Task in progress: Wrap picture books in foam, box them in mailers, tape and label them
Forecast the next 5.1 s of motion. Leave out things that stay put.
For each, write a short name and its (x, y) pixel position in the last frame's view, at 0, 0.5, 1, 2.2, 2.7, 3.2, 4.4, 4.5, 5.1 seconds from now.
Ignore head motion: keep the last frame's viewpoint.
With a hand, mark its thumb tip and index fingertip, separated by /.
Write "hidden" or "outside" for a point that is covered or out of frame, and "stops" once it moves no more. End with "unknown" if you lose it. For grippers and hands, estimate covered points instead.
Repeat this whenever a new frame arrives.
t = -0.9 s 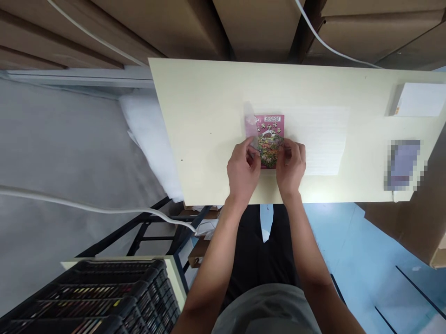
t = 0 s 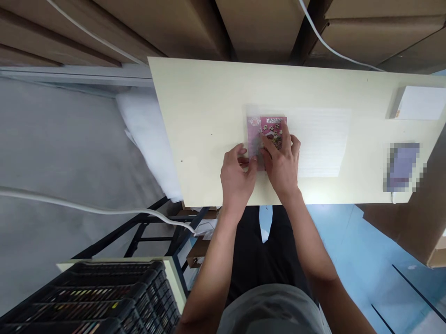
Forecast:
translucent white foam sheet: (295, 137) (306, 136) (328, 134) (318, 140) (327, 141) (356, 146) (164, 107) (180, 103) (184, 130)
pink picture book: (266, 141) (274, 140) (302, 137) (308, 142) (321, 143) (353, 148) (169, 113) (183, 107) (186, 133)
left hand: (251, 158)/(246, 146) (262, 164)/(259, 147) (297, 166)/(297, 143) (288, 151)/(283, 140) (314, 150)/(310, 148) (332, 154)/(327, 146) (165, 124)/(162, 116) (174, 128)/(172, 116) (183, 144)/(180, 133)
right hand: (264, 151)/(258, 136) (269, 152)/(263, 134) (300, 153)/(292, 141) (318, 161)/(315, 146) (318, 159)/(318, 154) (360, 154)/(351, 152) (206, 130)/(205, 123) (222, 132)/(227, 127) (213, 142)/(216, 138)

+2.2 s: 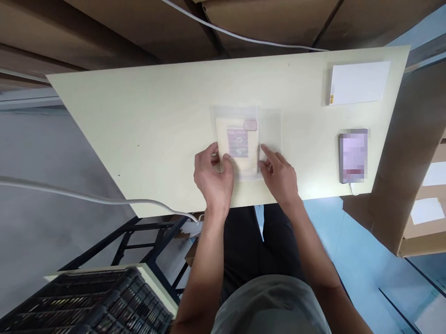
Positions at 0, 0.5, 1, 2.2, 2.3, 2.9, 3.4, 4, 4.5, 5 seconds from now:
translucent white foam sheet: (244, 142) (245, 145) (284, 145) (48, 130) (39, 126) (86, 150) (21, 175) (75, 127) (65, 139) (65, 139)
pink picture book: (238, 145) (245, 146) (285, 147) (52, 135) (42, 131) (87, 153) (22, 176) (75, 128) (64, 140) (64, 140)
left hand: (224, 156)/(218, 144) (239, 154)/(234, 153) (270, 155)/(265, 145) (69, 145)/(65, 137) (53, 153)/(46, 140) (101, 162)/(98, 152) (37, 181)/(40, 174) (93, 152)/(81, 137) outside/(18, 270) outside
right hand: (263, 163)/(259, 146) (264, 160)/(265, 154) (300, 152)/(298, 149) (116, 146)/(118, 138) (121, 149)/(136, 141) (131, 158)/(138, 152) (84, 181)/(85, 172) (123, 137)/(131, 124) (60, 265)/(80, 240) outside

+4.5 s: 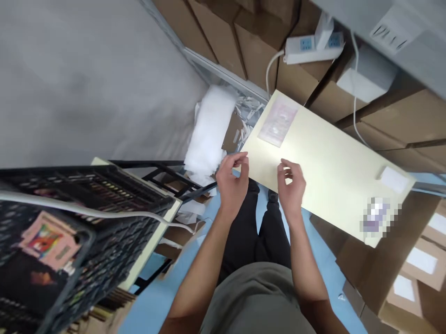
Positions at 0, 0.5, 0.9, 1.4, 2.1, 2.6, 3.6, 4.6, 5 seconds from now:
cardboard mailer box with white labels: hidden outside outside outside outside outside (341, 197) (349, 187) (352, 182)
left hand: (244, 158)/(247, 155) outside/(90, 333) outside outside outside unknown
right hand: (280, 165)/(278, 160) outside outside outside outside unknown

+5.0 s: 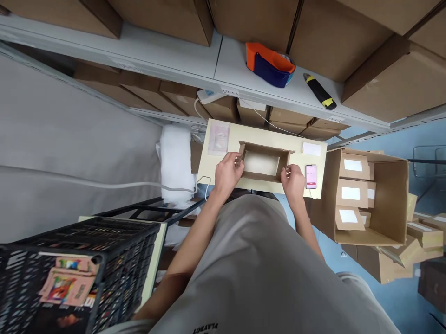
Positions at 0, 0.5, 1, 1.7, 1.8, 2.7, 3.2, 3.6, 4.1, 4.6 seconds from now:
cardboard mailer box with white labels: (263, 161) (262, 160) (262, 158) (258, 158) (259, 165) (271, 163) (265, 168) (261, 170) (261, 165) (261, 164)
left hand: (242, 162)/(244, 157) (247, 153)/(236, 141) (242, 154)/(242, 155) (247, 146)/(244, 138) (244, 150)/(243, 142) (264, 155)/(263, 144) (249, 157)/(249, 149) (245, 161)/(244, 154) (250, 152)/(248, 146) (250, 149)/(249, 145)
right hand: (283, 168)/(283, 169) (280, 166)/(286, 159) (280, 165)/(284, 155) (279, 151)/(281, 157) (278, 157)/(280, 162) (296, 158)/(296, 164) (285, 160)/(286, 167) (279, 166)/(280, 172) (279, 155)/(279, 159) (280, 153)/(278, 152)

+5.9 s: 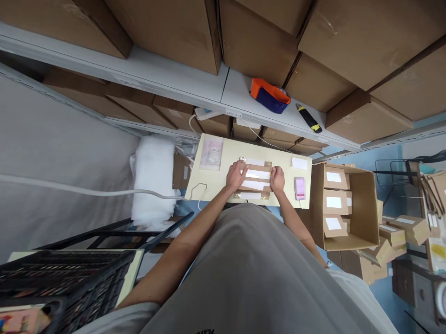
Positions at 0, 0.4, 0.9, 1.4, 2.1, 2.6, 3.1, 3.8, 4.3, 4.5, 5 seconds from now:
orange and blue tape dispenser: (270, 96) (270, 96) (270, 96) (270, 96) (270, 96) (268, 93) (264, 161) (264, 178) (265, 183) (266, 185) (270, 184)
left hand: (247, 166)/(244, 161) (247, 166)/(244, 161) (247, 166)/(245, 162) (247, 167)/(246, 162) (248, 166)/(248, 161) (246, 163)/(244, 159) (236, 160)/(240, 154) (247, 178)/(249, 171) (250, 186)/(252, 182) (250, 188)/(252, 184) (249, 188)/(250, 188)
right hand: (274, 168)/(272, 169) (275, 168)/(272, 169) (275, 170)/(275, 168) (279, 192)/(283, 187) (273, 120)/(275, 110) (269, 105)/(273, 98) (265, 171)/(267, 167) (268, 189)/(266, 182) (273, 193)/(270, 188) (274, 194)/(270, 189) (276, 191)/(273, 188)

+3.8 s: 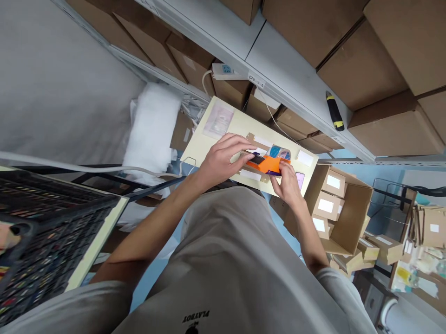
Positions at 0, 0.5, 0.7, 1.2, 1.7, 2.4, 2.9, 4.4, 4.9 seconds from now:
orange and blue tape dispenser: (270, 162) (270, 168) (271, 171) (275, 170) (272, 170) (271, 164) (265, 157) stops
left hand: (254, 156)/(257, 150) (255, 166)/(257, 163) (254, 167)/(256, 165) (253, 168)/(253, 168) (253, 164)/(249, 164) (242, 153)/(236, 155) (242, 152)/(235, 154) (245, 151)/(239, 154) (243, 149)/(242, 150)
right hand: (270, 175)/(270, 167) (273, 181)/(273, 175) (274, 182)/(272, 176) (278, 180)/(276, 176) (270, 182)/(273, 176) (274, 173)/(277, 174) (264, 160)/(272, 165) (257, 157)/(266, 162) (258, 158)/(265, 161)

